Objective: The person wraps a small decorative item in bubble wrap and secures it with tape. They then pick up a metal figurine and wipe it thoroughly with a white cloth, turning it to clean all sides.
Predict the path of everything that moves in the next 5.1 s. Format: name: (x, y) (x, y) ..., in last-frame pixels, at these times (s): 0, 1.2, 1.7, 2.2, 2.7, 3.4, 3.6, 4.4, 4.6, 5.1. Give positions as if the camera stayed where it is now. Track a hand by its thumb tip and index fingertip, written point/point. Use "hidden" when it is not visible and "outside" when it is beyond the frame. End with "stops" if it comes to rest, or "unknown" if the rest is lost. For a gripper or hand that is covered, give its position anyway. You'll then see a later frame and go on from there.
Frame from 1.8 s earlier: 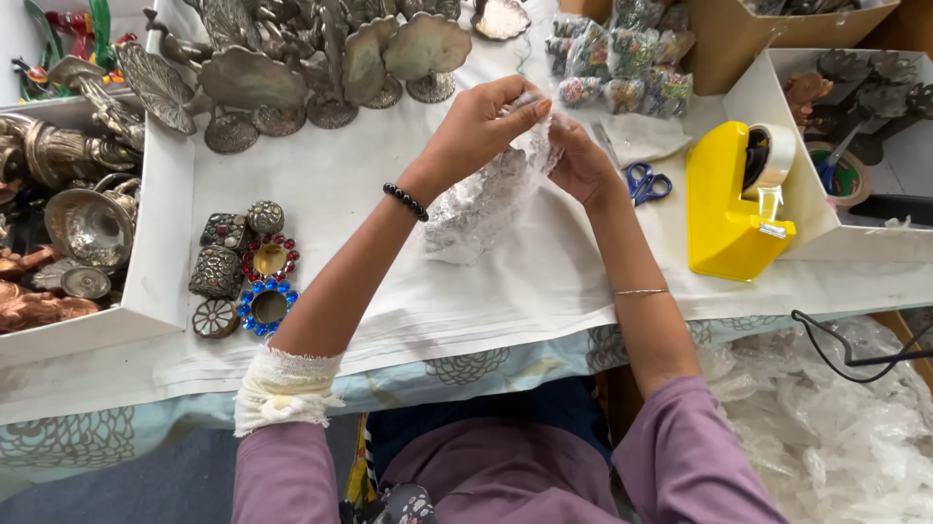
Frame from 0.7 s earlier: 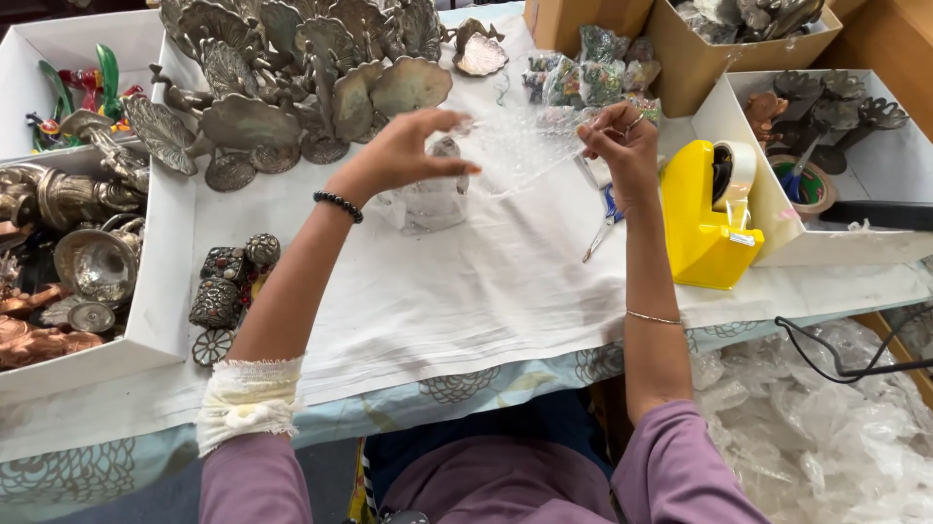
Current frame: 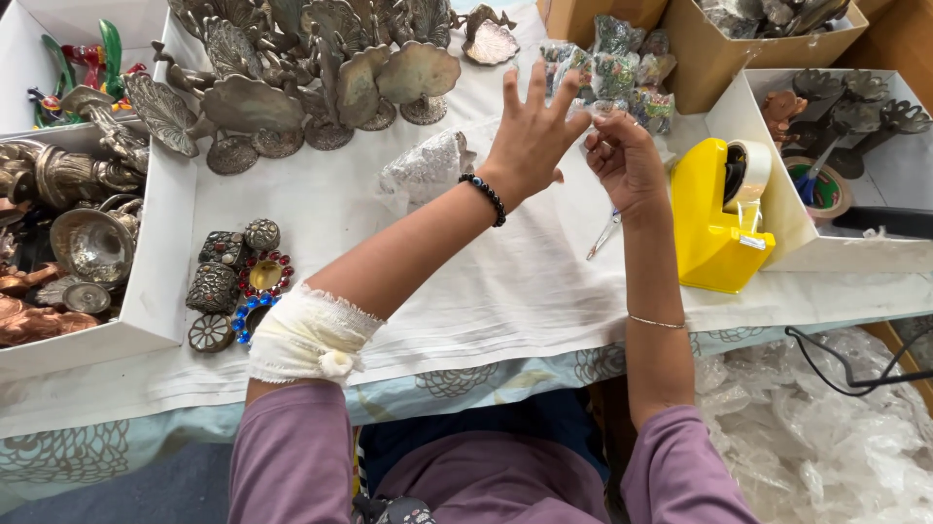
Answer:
small piece of bubble wrap: (579, 163) (569, 125) (562, 136) (555, 139) (554, 144) (540, 145) stops
left hand: (557, 172)/(577, 115) (540, 140)/(541, 80) (513, 169)/(512, 145) (521, 142)/(525, 122) (529, 152)/(528, 125) (492, 147)/(476, 121) (476, 163)/(469, 126) (488, 179)/(483, 159) (438, 195)/(479, 165) (466, 152)/(463, 158)
right hand: (604, 119)/(613, 122) (537, 145)/(549, 152) (548, 144)/(548, 137) (543, 150)/(546, 138) (528, 184)/(538, 128) (540, 145)/(547, 135) (543, 144)/(550, 135) (545, 140)/(553, 128) (545, 141)/(553, 128) (543, 146)/(553, 135)

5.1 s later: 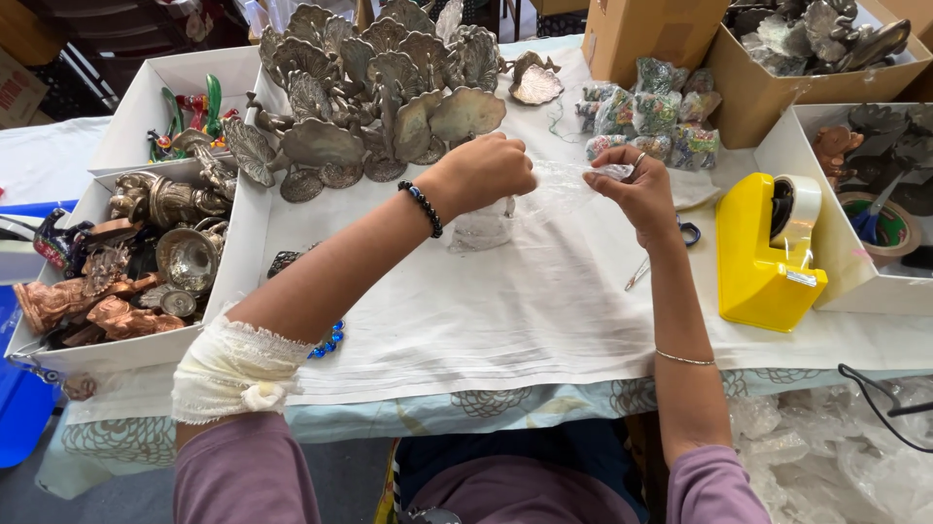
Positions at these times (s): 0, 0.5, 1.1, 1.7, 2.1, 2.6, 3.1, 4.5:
small piece of bubble wrap: (577, 176) (587, 184) (516, 219) (512, 229) (483, 235) (445, 230) (446, 213) (454, 211)
left hand: (512, 182)/(509, 188) (521, 173)/(517, 179) (518, 173)/(514, 177) (498, 223)/(491, 184) (493, 259)/(467, 198) (465, 233)/(468, 221) (451, 228)/(440, 201) (465, 229)/(441, 187)
right hand: (587, 178)/(597, 167) (584, 190)/(594, 181) (487, 227)/(495, 215) (491, 235)/(498, 221) (478, 243)/(475, 225) (501, 198)/(489, 171) (478, 243)/(468, 209) (482, 227)/(458, 208)

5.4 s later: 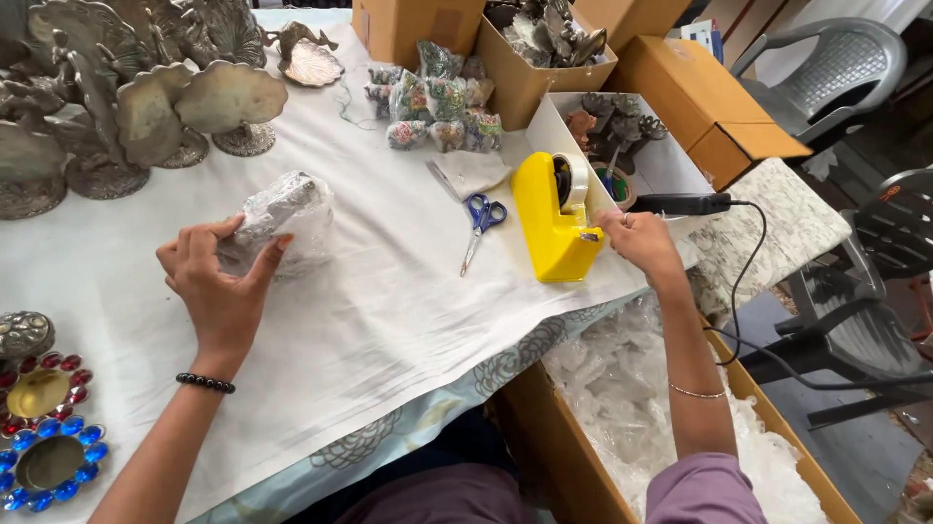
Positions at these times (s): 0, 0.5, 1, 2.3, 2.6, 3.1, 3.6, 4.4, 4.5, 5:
bubble-wrapped silver statue: (283, 224) (259, 232) (254, 234) (258, 236) (209, 245) (187, 272) (201, 265) (211, 265) (206, 268) (218, 261)
strip of clear tape: hidden (572, 211) (581, 224) (580, 250) (498, 259) (277, 255) (293, 230) (283, 223) (280, 225) (296, 232)
left hand: (287, 243)/(242, 233) (273, 245)/(226, 238) (270, 248)/(223, 235) (270, 248)/(225, 238) (270, 243)/(222, 234) (259, 250)/(214, 236) (269, 258)/(278, 245) (272, 247)/(264, 237) (266, 244)/(261, 235) (275, 250)/(264, 244)
right hand: (601, 211)/(601, 232) (570, 213)/(586, 210) (595, 231)/(595, 234) (574, 250)/(584, 250) (482, 278)/(505, 234) (300, 275)/(279, 242) (337, 256)/(317, 199) (324, 243)/(310, 185) (318, 249)/(307, 186) (299, 248)/(290, 212)

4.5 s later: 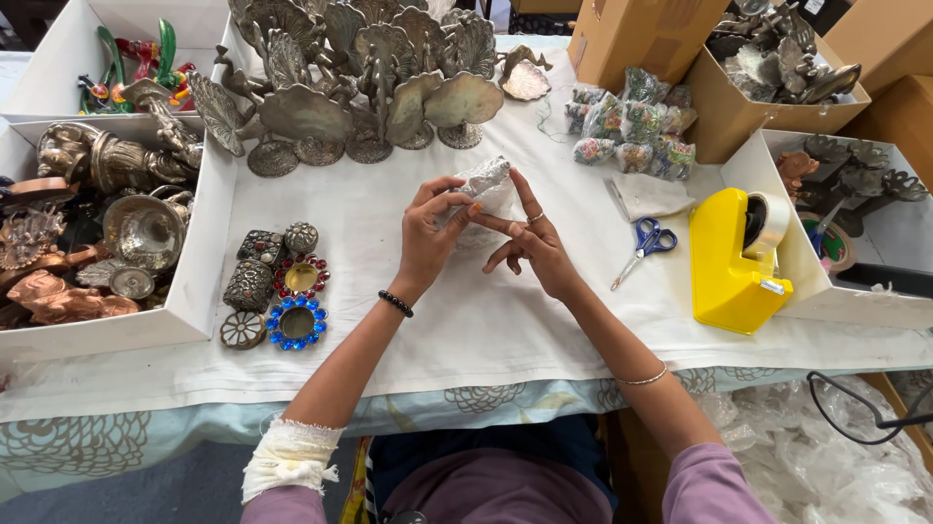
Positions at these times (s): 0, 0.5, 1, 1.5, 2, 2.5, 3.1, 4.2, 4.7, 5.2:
left hand: (477, 209)/(475, 201) (481, 216)/(474, 210) (471, 208)/(471, 206) (462, 204)/(468, 208) (466, 211)/(462, 199) (463, 202)/(468, 192) (474, 204)/(461, 187) (464, 203)/(479, 194) (474, 215)/(461, 203) (471, 211)/(451, 208)
right hand: (515, 222)/(519, 170) (497, 220)/(496, 190) (488, 220)/(521, 180) (496, 224)/(490, 203) (498, 226)/(488, 197) (494, 227)/(487, 196) (492, 229)/(486, 196) (501, 218)/(502, 213) (506, 217)/(492, 210) (504, 218)/(487, 201)

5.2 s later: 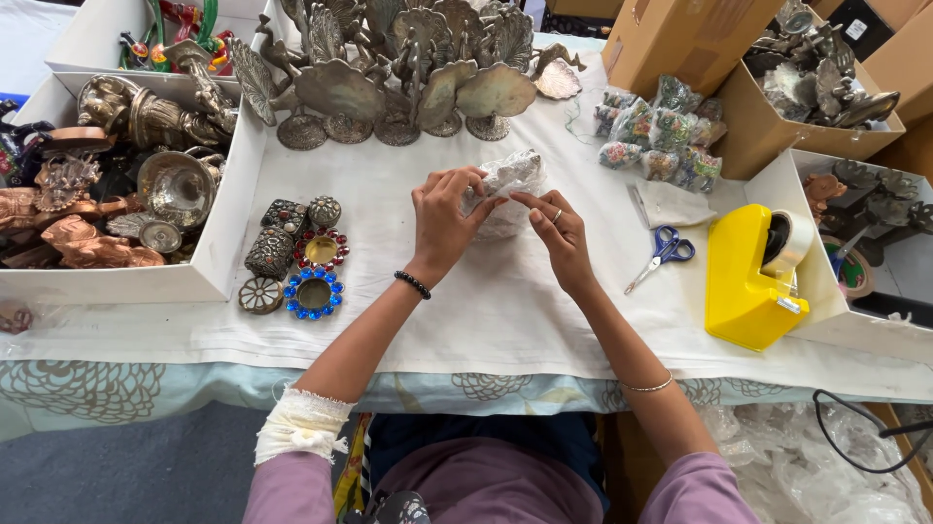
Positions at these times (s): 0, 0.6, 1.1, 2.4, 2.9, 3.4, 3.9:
bubble-wrapped silver statue: (507, 191) (511, 190) (509, 191) (509, 190) (484, 189) (483, 180) (507, 180)
left hand: (499, 201)/(480, 196) (500, 202)/(507, 186) (496, 201)/(513, 180) (504, 214)/(506, 197) (457, 177)/(458, 159) (493, 208)/(443, 147) (482, 209)/(458, 155)
right hand: (532, 212)/(515, 194) (537, 206)/(522, 191) (564, 193)/(550, 180) (548, 193)/(532, 182) (474, 277)/(461, 236) (529, 209)/(538, 212) (504, 230)/(546, 183)

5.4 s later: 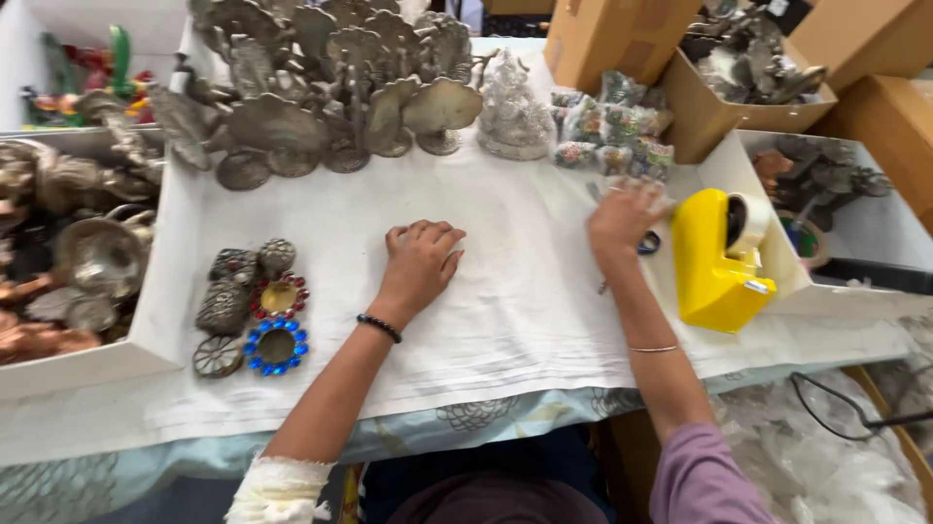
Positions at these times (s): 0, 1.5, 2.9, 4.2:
white cloth: (639, 192) (538, 205) (502, 249) (527, 211)
metal figurine with round base: (102, 259) (433, 225) (473, 258) (481, 242)
left hand: (461, 256)/(465, 236) (410, 191)/(410, 211) (449, 221)/(460, 233) (502, 243)/(455, 199)
right hand: (613, 203)/(627, 181) (559, 202)/(552, 209) (514, 265)/(500, 241) (527, 230)/(529, 225)

